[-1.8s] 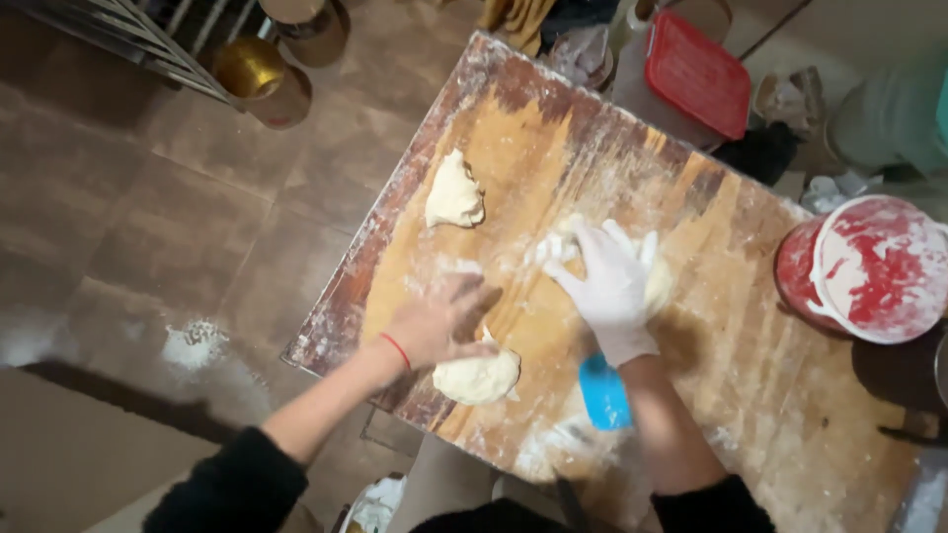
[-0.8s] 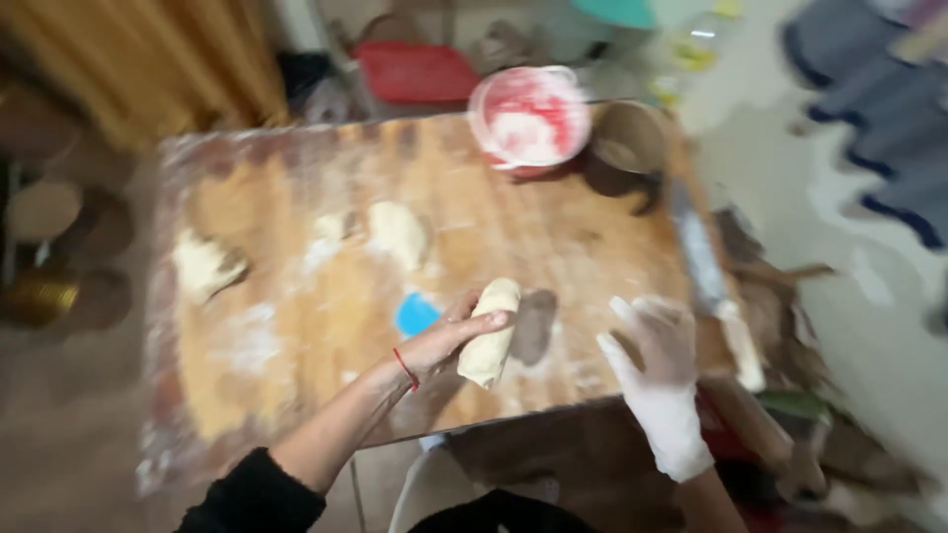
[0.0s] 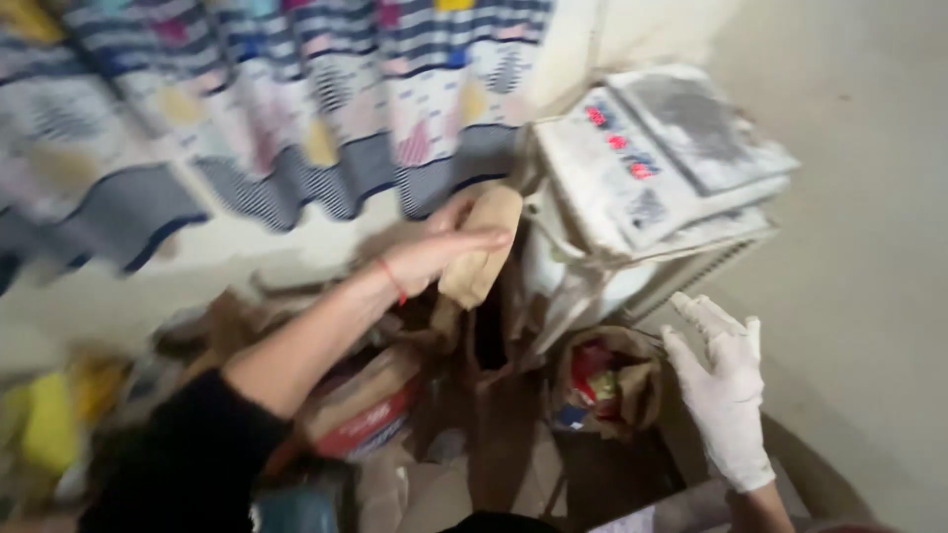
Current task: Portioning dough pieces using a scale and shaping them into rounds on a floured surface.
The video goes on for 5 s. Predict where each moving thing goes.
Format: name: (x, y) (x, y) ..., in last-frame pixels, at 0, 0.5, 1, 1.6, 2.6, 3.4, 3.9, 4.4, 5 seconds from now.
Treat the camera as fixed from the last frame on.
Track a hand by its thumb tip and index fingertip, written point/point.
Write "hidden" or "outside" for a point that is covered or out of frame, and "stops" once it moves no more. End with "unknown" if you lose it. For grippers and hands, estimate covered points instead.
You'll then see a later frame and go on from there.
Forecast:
large pale dough piece: (481, 246) (687, 100) (698, 114) (687, 114) (691, 116) (682, 115) (684, 113) (684, 113) (695, 85)
small dough scrap: hidden hidden hidden hidden hidden hidden (823, 52) (803, 88) (794, 72)
left hand: (502, 230)/(498, 203) (688, 130)/(704, 80) (681, 134)/(721, 107) (692, 105)/(729, 69) (678, 128)/(703, 97) (689, 140)/(695, 126) (697, 150)/(728, 85) (697, 108)/(705, 66) (692, 104)/(694, 82)
right hand: (666, 335)/(673, 302) (767, 315)/(798, 291) (813, 331)/(838, 312) (794, 220)/(807, 207) (689, 148)/(708, 107) (700, 125)/(706, 114) (795, 60)/(797, 56) (783, 102)/(789, 86) (765, 91)/(777, 79)

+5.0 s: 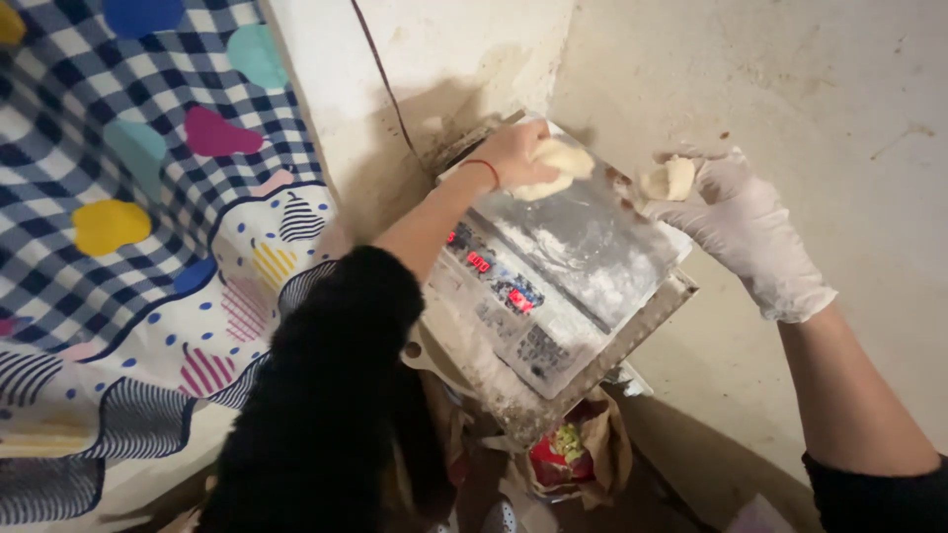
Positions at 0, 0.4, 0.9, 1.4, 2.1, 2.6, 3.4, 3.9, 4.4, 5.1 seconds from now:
large pale dough piece: (550, 167) (445, 248) outside outside outside hidden hidden hidden hidden hidden
large pale dough piece: hidden hidden hidden outside outside outside outside outside outside (443, 475)
small dough scrap: (668, 179) (550, 209) outside outside hidden hidden hidden hidden hidden hidden
left hand: (554, 186)/(548, 149) (451, 254)/(448, 214) outside outside outside outside unknown
right hand: (638, 214)/(649, 185) (540, 244)/(557, 216) outside outside unknown

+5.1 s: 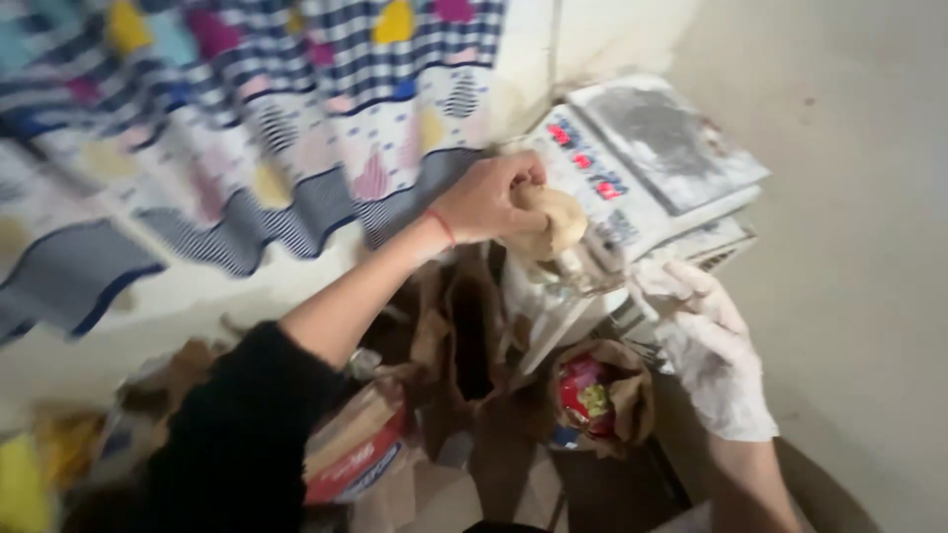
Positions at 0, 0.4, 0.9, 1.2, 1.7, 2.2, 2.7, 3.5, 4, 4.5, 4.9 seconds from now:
large pale dough piece: (547, 222) (653, 108) (662, 117) (664, 95) (664, 95) (664, 95) (668, 98) (654, 117) (663, 135) (629, 62) (411, 305)
small dough scrap: hidden hidden hidden hidden hidden hidden hidden hidden (753, 105) (705, 82) (439, 166)
left hand: (539, 219)/(537, 184) (662, 122)/(660, 96) (663, 149)/(677, 118) (680, 112)/(692, 77) (727, 154)/(677, 151) (727, 166)/(710, 184) (669, 133)/(659, 126) (658, 169)/(682, 145) (656, 176)/(701, 117) (634, 70)/(621, 57) (412, 312)/(397, 292)
right hand: (684, 318)/(667, 263) (774, 260)/(774, 221) (778, 213)/(783, 182) (732, 168)/(741, 165) (744, 86)/(759, 74) (750, 73)/(778, 60) (665, 142)/(689, 151) (676, 144)/(683, 149) (743, 108)/(736, 105) (693, 86)/(686, 87) (439, 172)/(434, 184)

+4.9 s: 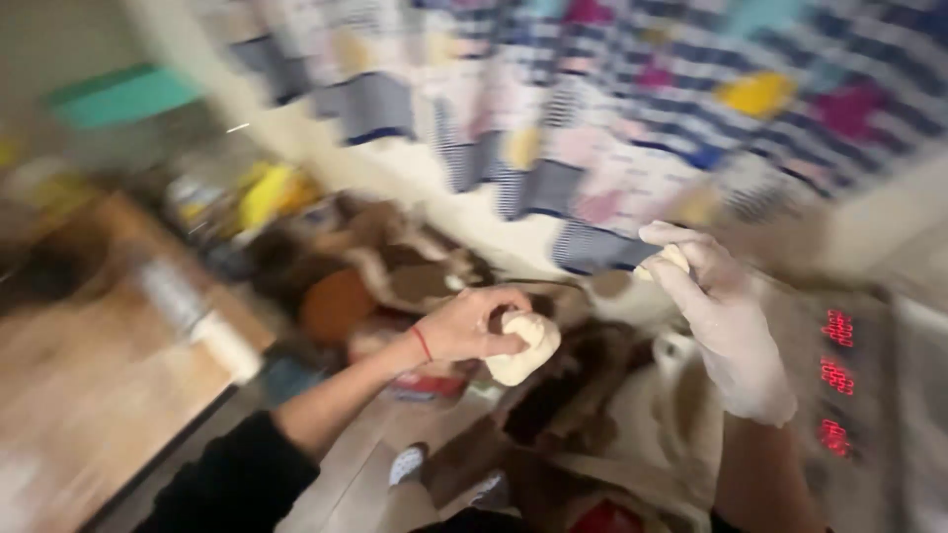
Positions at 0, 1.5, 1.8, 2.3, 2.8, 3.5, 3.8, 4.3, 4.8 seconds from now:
large pale dough piece: (523, 346) outside outside outside stops
small dough scrap: (665, 264) outside outside hidden hidden hidden hidden hidden hidden
left hand: (521, 348)/(528, 319) outside outside outside outside outside outside outside outside
right hand: (660, 269)/(645, 274) outside outside outside outside outside outside outside outside

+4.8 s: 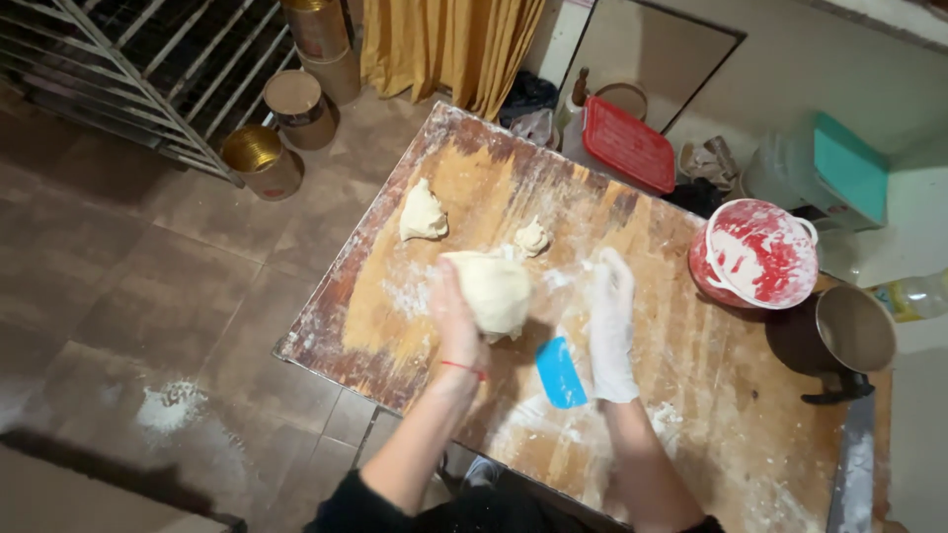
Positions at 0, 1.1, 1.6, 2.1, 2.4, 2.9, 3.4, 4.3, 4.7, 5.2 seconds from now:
large pale dough piece: (492, 292) (459, 289) (506, 269) (515, 275) (526, 270) (517, 264) (506, 254) (476, 309) (468, 324) (468, 324)
left hand: (440, 265)/(461, 257) (408, 274)/(437, 267) (477, 266)/(458, 244) (510, 256)/(521, 249) (513, 256)/(501, 229) (497, 256)/(511, 226) (473, 230)/(473, 215) (517, 307)/(499, 270) (590, 323)/(569, 328) (596, 368)/(581, 371)
right hand: (601, 273)/(604, 254) (494, 266)/(459, 262) (516, 260)/(527, 254) (593, 229)/(570, 191) (522, 310)/(528, 244) (499, 285)/(538, 220) (561, 263)/(549, 223) (673, 330)/(569, 275) (580, 312)/(567, 244) (637, 343)/(580, 245)

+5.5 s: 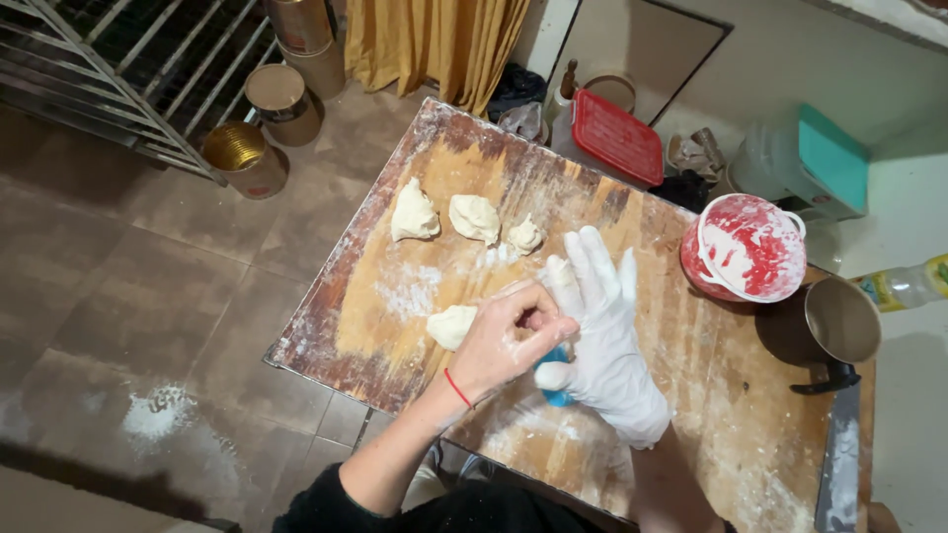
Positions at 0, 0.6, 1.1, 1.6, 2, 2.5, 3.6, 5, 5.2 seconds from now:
left hand: (569, 326)/(551, 327) (540, 307)/(538, 254) (536, 317)/(537, 302) (487, 364)/(482, 314) (479, 373)/(475, 320) (478, 362)/(475, 326) (409, 379)/(413, 362) (345, 382)/(358, 368) (348, 380)/(363, 365)
right hand: (536, 376)/(553, 253) (521, 367)/(529, 277) (545, 326)/(534, 303) (564, 325)/(564, 283) (620, 306)/(635, 269) (709, 250)/(715, 242) (591, 202)/(601, 223) (433, 130)/(432, 132) (423, 150)/(417, 141)

